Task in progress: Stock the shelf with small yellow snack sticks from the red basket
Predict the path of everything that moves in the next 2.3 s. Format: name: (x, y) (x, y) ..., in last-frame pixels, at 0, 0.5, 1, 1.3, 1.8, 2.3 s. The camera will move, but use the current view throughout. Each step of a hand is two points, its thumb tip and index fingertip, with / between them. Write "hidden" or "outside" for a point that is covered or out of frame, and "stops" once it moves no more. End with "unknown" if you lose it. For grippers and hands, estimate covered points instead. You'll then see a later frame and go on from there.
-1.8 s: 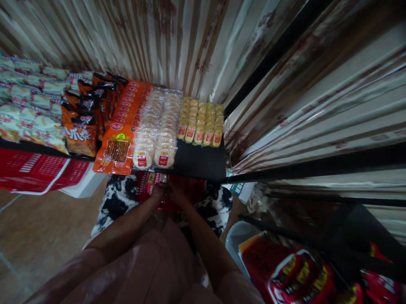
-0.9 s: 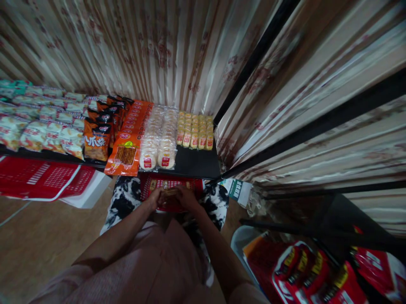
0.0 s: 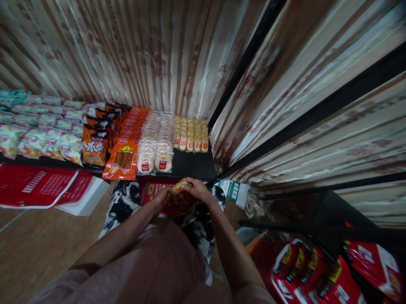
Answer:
small yellow snack stick: (181, 186) (183, 185) (185, 183) (187, 181) (189, 174) (190, 164)
left hand: (171, 188)/(176, 193) (171, 179)/(177, 187) (182, 177)/(181, 181) (186, 175)/(185, 179) (190, 170)/(189, 174) (188, 168)/(187, 161)
right hand: (183, 186)/(180, 184) (187, 183)/(187, 186) (190, 185)/(187, 189) (192, 185)/(190, 181) (187, 180)/(189, 173) (188, 170)/(190, 166)

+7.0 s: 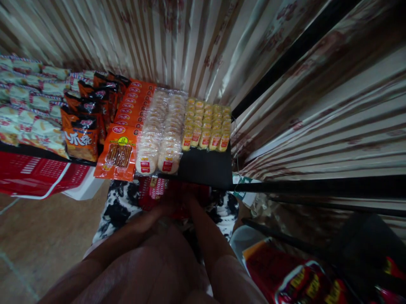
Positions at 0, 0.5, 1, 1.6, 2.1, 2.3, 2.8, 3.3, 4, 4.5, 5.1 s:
small yellow snack stick: hidden hidden hidden (174, 198) (177, 198) (179, 201) (184, 204) (190, 207) (192, 200) (197, 195) (204, 181)
left hand: (181, 201)/(183, 197) (180, 200)/(182, 193) (170, 199)/(174, 190) (165, 200)/(171, 190) (170, 203)/(174, 192) (171, 203)/(176, 193) (173, 203)/(178, 198) (181, 198)/(177, 193) (185, 198)/(183, 185) (193, 205)/(191, 195) (195, 190)/(198, 185)

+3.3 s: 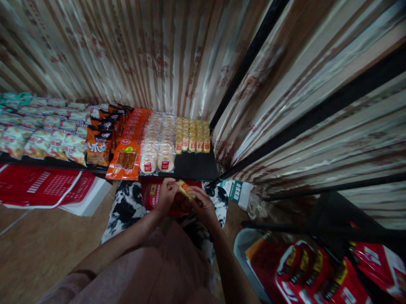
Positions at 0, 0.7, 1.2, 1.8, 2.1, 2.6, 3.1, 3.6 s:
small yellow snack stick: (186, 190) (187, 185) (190, 181) (194, 171) (194, 165) (190, 155) (188, 148) (187, 148)
left hand: (178, 184)/(175, 182) (181, 184)/(179, 176) (187, 188)/(186, 182) (188, 179)/(190, 175) (189, 173)/(192, 168) (189, 165)/(187, 157) (191, 155)/(190, 154) (190, 154)/(190, 153)
right hand: (191, 199)/(188, 193) (196, 190)/(192, 189) (198, 180)/(201, 173) (196, 177)/(197, 169) (197, 170)/(197, 163) (193, 159)/(193, 153) (191, 156)/(191, 149) (191, 156)/(191, 151)

